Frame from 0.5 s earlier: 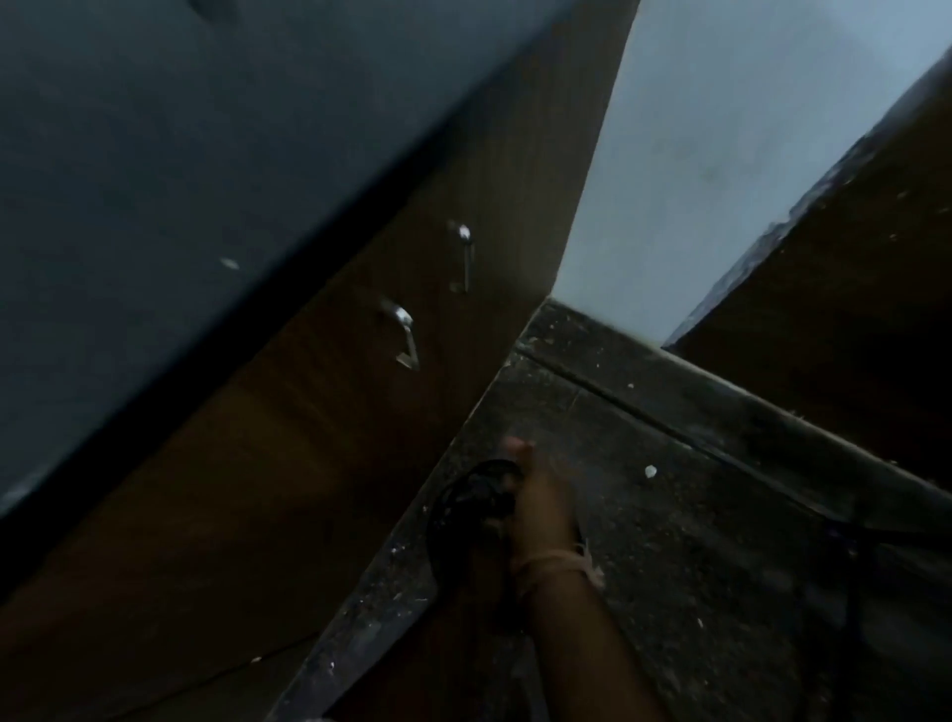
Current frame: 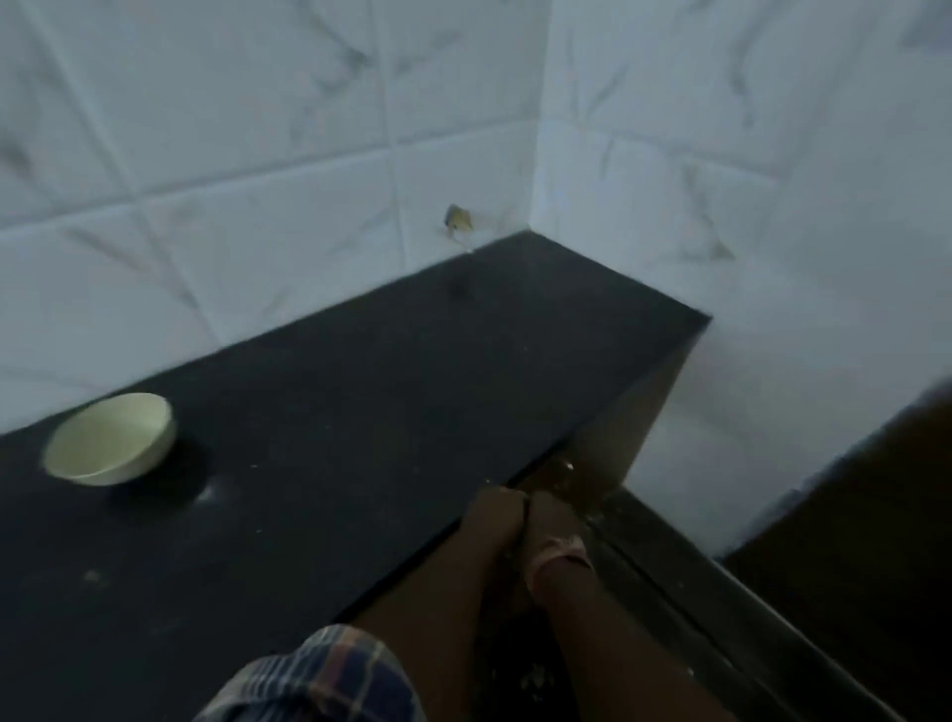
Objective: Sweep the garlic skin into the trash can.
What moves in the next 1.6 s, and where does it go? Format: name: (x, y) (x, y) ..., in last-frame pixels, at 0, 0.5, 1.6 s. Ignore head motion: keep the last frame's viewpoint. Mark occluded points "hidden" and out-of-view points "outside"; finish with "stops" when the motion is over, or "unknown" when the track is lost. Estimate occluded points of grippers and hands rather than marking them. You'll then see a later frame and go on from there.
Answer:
small cream bowl: (110, 439) (110, 439) (123, 514)

